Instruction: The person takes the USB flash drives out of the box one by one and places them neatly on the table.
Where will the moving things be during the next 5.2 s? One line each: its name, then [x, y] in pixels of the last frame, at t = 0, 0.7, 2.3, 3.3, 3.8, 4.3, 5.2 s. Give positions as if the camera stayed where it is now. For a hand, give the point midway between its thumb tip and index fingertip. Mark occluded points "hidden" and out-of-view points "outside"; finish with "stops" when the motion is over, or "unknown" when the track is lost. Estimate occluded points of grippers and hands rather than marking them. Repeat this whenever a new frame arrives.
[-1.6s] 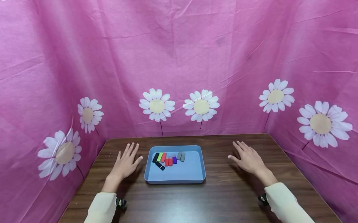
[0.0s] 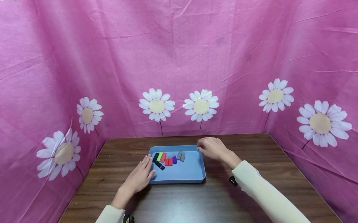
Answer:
right hand: [201, 150] [190, 148] unknown

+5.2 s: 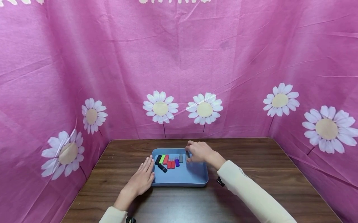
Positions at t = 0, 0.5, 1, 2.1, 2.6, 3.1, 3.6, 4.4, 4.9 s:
gray USB flash drive: [188, 155] [193, 153] [198, 152] [211, 150] [215, 152] [217, 153] stops
right hand: [190, 159] [194, 158] [200, 156] [214, 152] [218, 153] [220, 154] stops

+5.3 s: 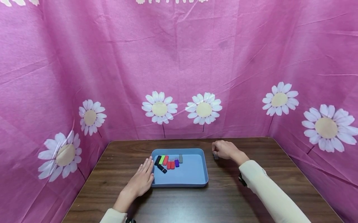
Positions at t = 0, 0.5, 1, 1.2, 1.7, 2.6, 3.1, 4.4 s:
right hand: [219, 154] [213, 153] [204, 152] [200, 152] [191, 151] [183, 157] [183, 161] [185, 164]

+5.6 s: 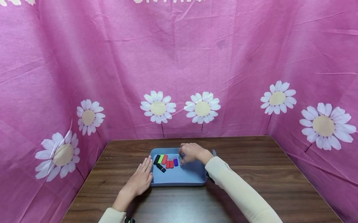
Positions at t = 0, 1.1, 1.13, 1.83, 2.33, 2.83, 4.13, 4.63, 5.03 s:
gray USB flash drive: [182, 156] [189, 154] [190, 154] [199, 153] [207, 151] [215, 150] [224, 150] [224, 151] [222, 152]
right hand: [183, 161] [191, 159] [191, 159] [201, 157] [210, 155] [218, 153] [227, 151] stops

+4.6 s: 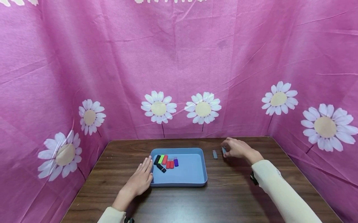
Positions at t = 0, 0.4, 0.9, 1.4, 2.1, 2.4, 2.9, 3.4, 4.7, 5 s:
right hand: [227, 152] [226, 153] [225, 155] [225, 156] [225, 156] [225, 156] [225, 153] [216, 151] [184, 153] [179, 154]

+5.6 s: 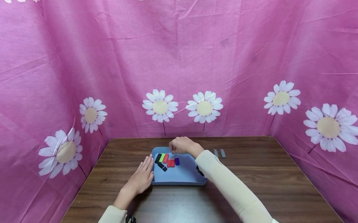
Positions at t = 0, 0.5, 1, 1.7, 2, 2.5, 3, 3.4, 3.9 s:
red USB flash drive: [169, 163] [169, 163] [169, 163] [169, 161] [169, 161] [169, 160] [171, 159] [173, 157] [177, 156]
right hand: [175, 155] [172, 159] [169, 164] [170, 163] [170, 164] [170, 164] [171, 163] [173, 161] [178, 159]

